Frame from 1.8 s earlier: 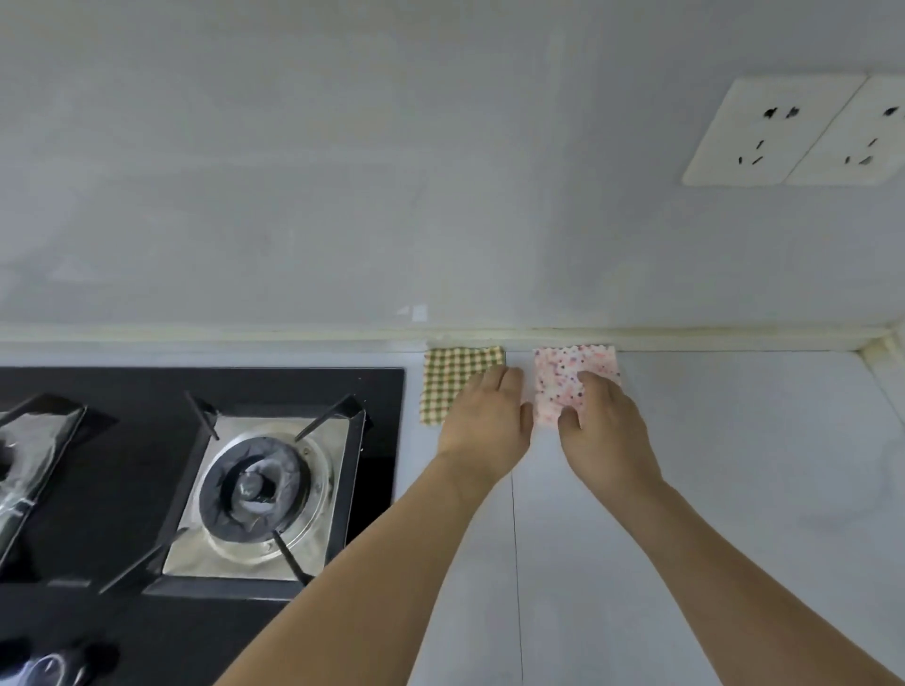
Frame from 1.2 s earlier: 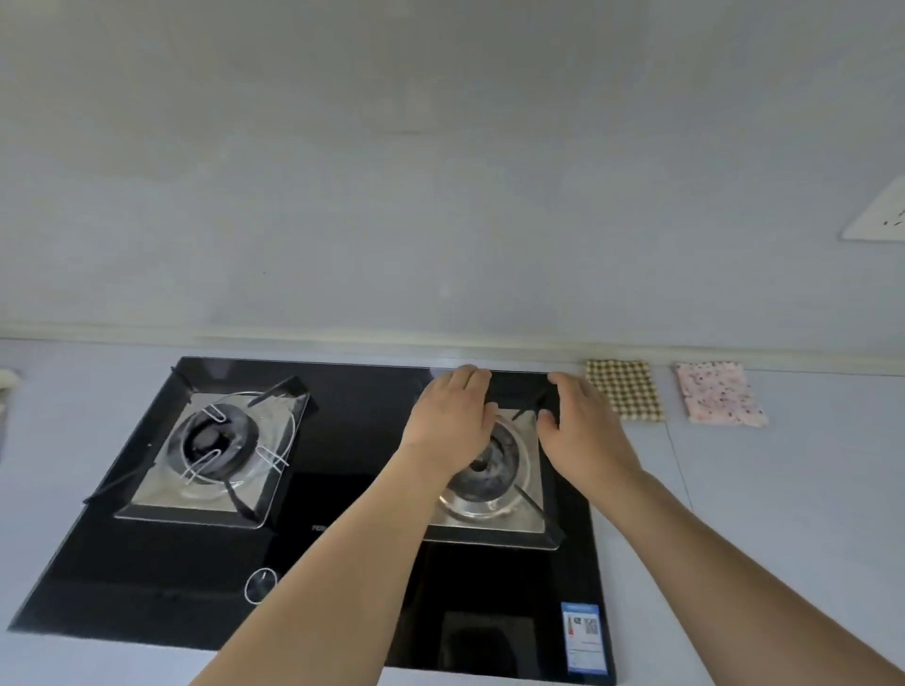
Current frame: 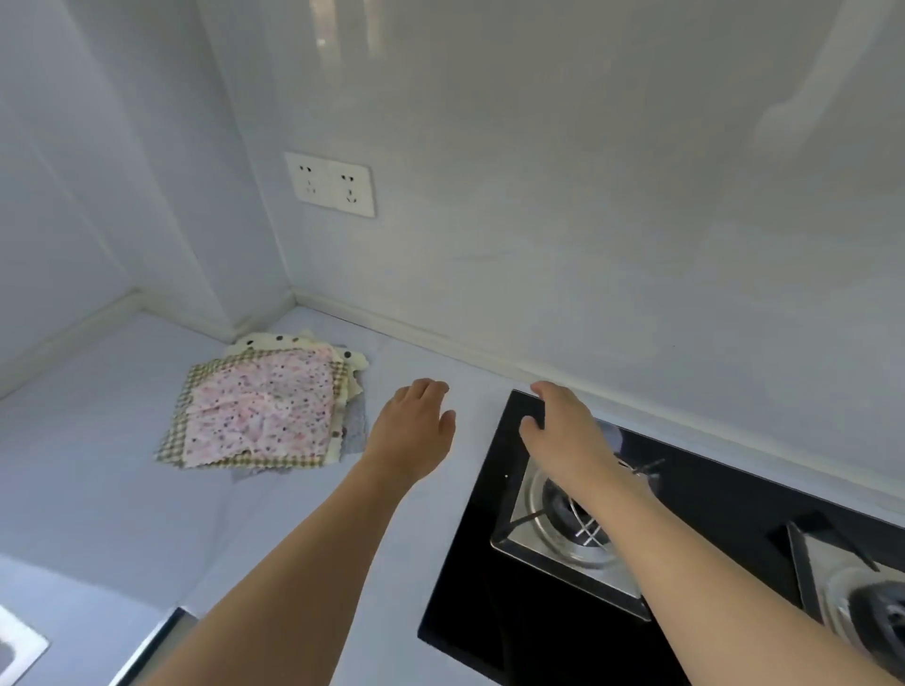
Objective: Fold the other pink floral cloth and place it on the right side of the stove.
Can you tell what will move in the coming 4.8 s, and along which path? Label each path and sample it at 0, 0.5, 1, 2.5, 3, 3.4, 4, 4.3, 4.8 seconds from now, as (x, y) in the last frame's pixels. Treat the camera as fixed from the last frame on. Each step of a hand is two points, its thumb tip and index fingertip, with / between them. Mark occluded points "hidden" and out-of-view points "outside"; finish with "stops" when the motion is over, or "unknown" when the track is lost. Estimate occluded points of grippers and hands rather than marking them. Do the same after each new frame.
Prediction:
pink floral cloth: (263, 407) (263, 407) (263, 400) (316, 542) (325, 531) (327, 524) (296, 557) (286, 585) (275, 599)
left hand: (448, 406)/(445, 380) (266, 411)/(282, 403) (267, 437)/(275, 436) (244, 468)/(247, 481) (258, 549)/(276, 545) (261, 543)/(265, 536) (240, 544)/(233, 540) (223, 554)/(217, 552) (216, 547)/(217, 555)
right hand: (528, 413)/(533, 379) (342, 402)/(345, 390) (296, 452)/(303, 435) (374, 486)/(369, 482) (389, 559)/(370, 551) (384, 562)/(373, 540) (352, 575)/(345, 578) (333, 611)/(341, 597) (297, 639)/(340, 619)

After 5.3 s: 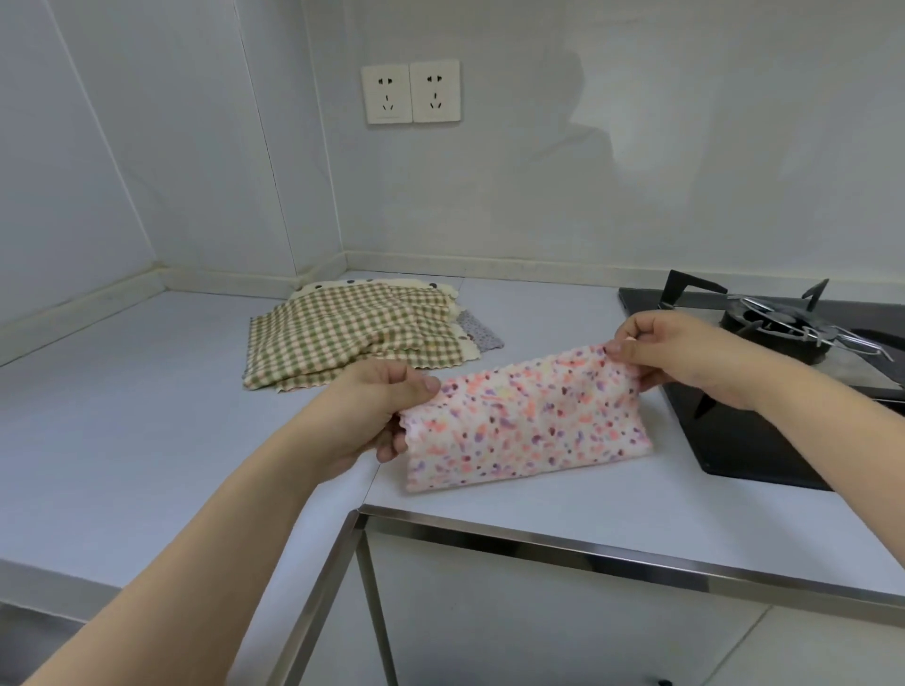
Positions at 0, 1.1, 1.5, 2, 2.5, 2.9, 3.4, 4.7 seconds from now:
pink floral cloth: (526, 420) (490, 428) (507, 429) (495, 445) (545, 419) (568, 420) (537, 394) (547, 417)
left hand: (439, 387)/(423, 407) (447, 437)/(428, 395) (376, 447)/(406, 418) (439, 440)/(439, 435) (502, 374)/(497, 377) (606, 441)/(560, 406) (575, 432)/(550, 409) (552, 392)/(534, 384)
right hand: (600, 354)/(612, 357) (528, 391)/(545, 348) (437, 560)/(450, 514) (541, 430)/(543, 435) (601, 408)/(589, 390) (585, 397)/(582, 396) (591, 398)/(590, 386) (583, 415)/(599, 411)

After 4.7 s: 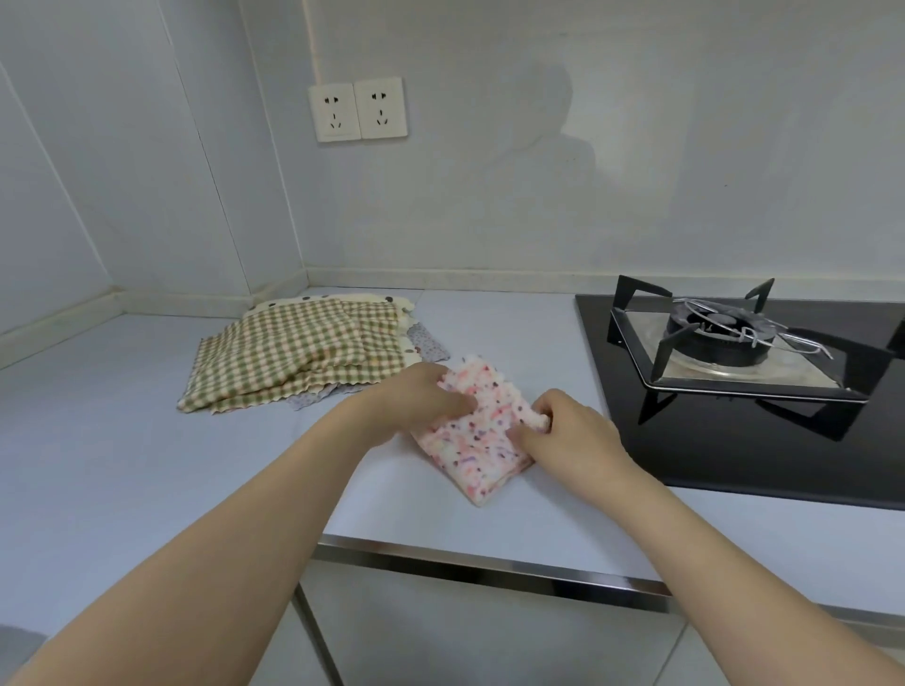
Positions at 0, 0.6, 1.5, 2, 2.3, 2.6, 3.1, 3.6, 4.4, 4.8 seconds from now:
pink floral cloth: (478, 429) (454, 390) (480, 337) (571, 227) (721, 201) (872, 215) outside outside outside outside
left hand: (480, 403)/(468, 396) (425, 340)/(432, 354) (452, 277)/(455, 289) (547, 85)/(540, 128) (724, 51)/(715, 94) (884, 77)/(880, 115) outside outside outside outside
right hand: (512, 425)/(530, 420) (506, 337)/(489, 366) (524, 288)/(513, 312) (641, 131)/(631, 148) (841, 79)/(812, 117) outside outside outside outside outside

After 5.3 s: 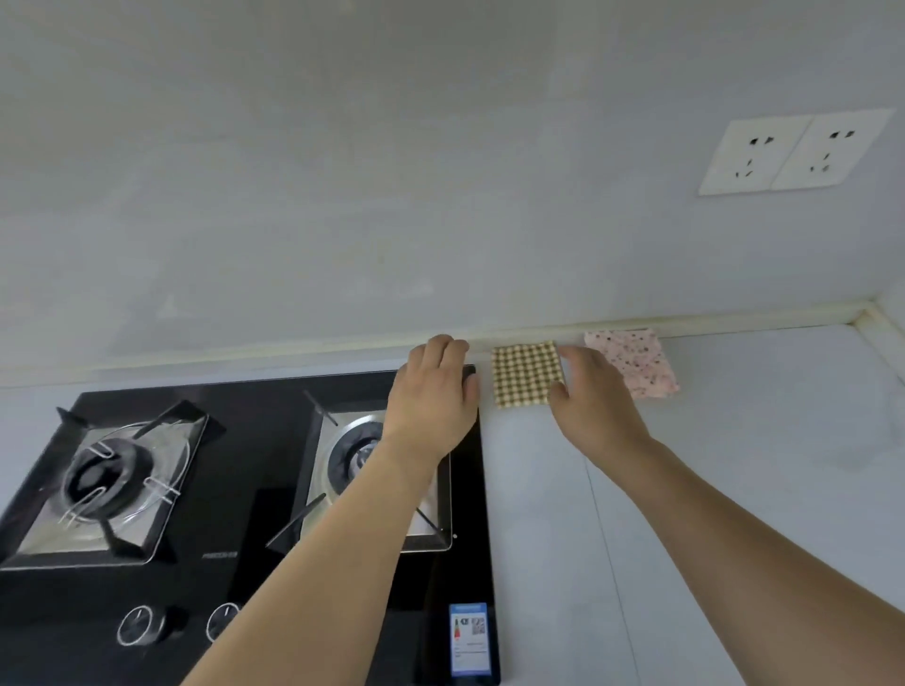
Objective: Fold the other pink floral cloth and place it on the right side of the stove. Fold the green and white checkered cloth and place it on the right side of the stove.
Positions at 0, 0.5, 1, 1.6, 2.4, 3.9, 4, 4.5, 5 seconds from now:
left hand: (466, 377)/(459, 351) (209, 425)/(208, 392) outside outside outside outside outside outside outside
right hand: (558, 382)/(562, 349) (285, 417)/(299, 377) (34, 421)/(58, 376) outside outside outside outside outside outside

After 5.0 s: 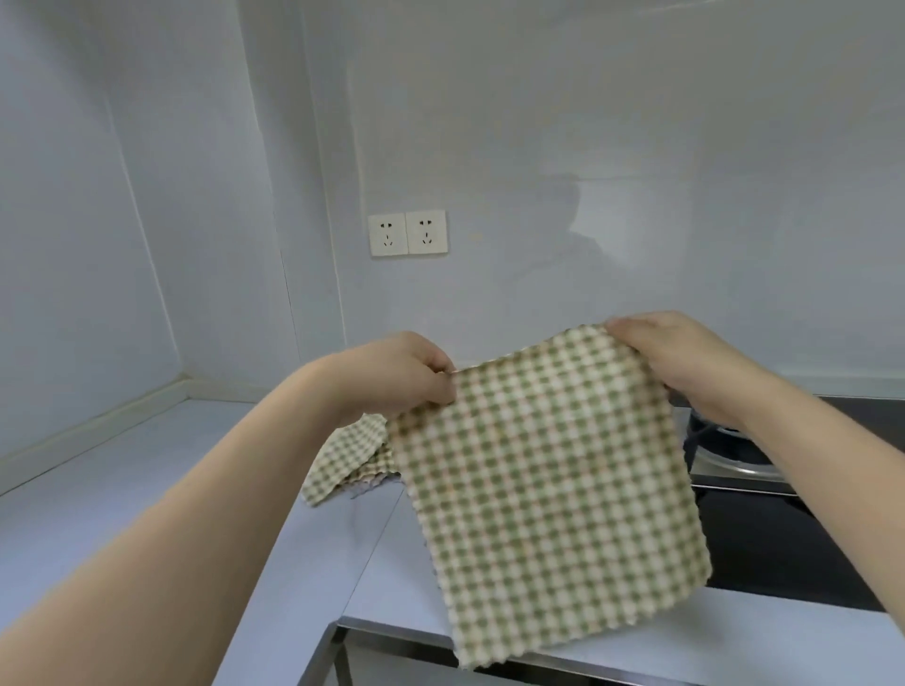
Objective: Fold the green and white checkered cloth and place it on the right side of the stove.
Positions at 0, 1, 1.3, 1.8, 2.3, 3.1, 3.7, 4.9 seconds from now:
green and white checkered cloth: (549, 495) (516, 517) (526, 499) (504, 484) (521, 470) (557, 484) (505, 459) (515, 521)
left hand: (450, 395)/(444, 409) (472, 561)/(474, 543) (452, 496)/(455, 505) (444, 488)/(447, 482) (457, 474)/(450, 483) (495, 497)/(486, 525) (438, 416)/(437, 431) (426, 476)/(437, 481)
right hand: (604, 322)/(599, 361) (615, 524)/(589, 515) (582, 540)/(572, 511) (556, 465)/(557, 473) (599, 427)/(589, 427) (623, 432)/(614, 423) (598, 428)/(586, 423) (583, 421)/(584, 433)

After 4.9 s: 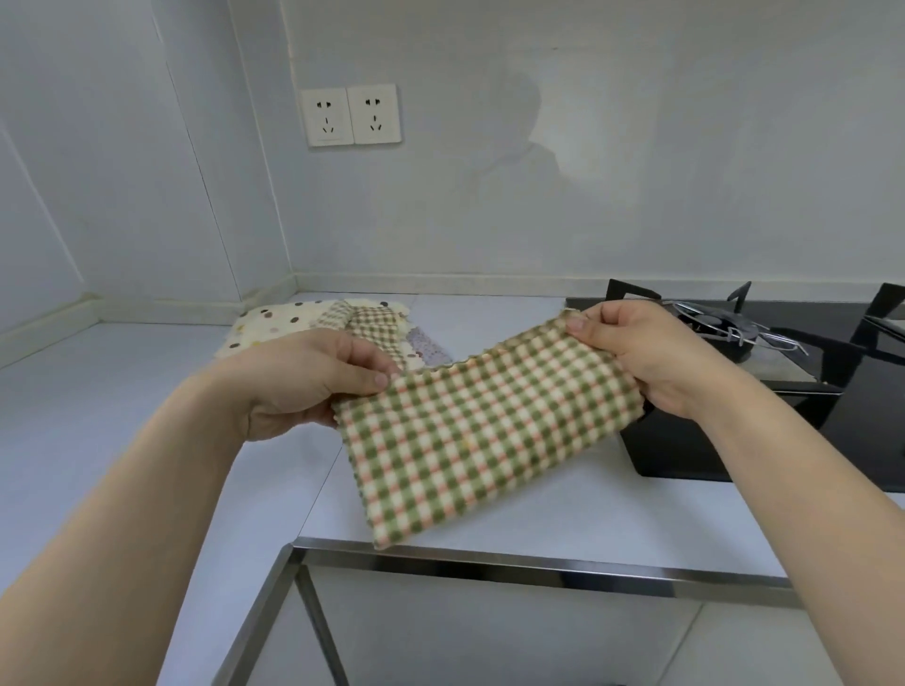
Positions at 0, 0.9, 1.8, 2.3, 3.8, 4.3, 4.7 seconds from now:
green and white checkered cloth: (488, 429) (497, 440) (492, 434) (492, 431) (500, 401) (490, 431) (481, 436)
left hand: (387, 386)/(399, 391) (408, 404)/(402, 414) (413, 398)/(410, 382) (412, 408)/(415, 409) (515, 406)/(489, 387) (449, 424)/(431, 392) (424, 432)/(419, 404)
right hand: (561, 321)/(561, 334) (542, 379)/(559, 387) (547, 368)/(554, 377) (543, 362)/(549, 369) (528, 395)/(523, 368) (528, 396)/(523, 370) (520, 392)/(520, 358)

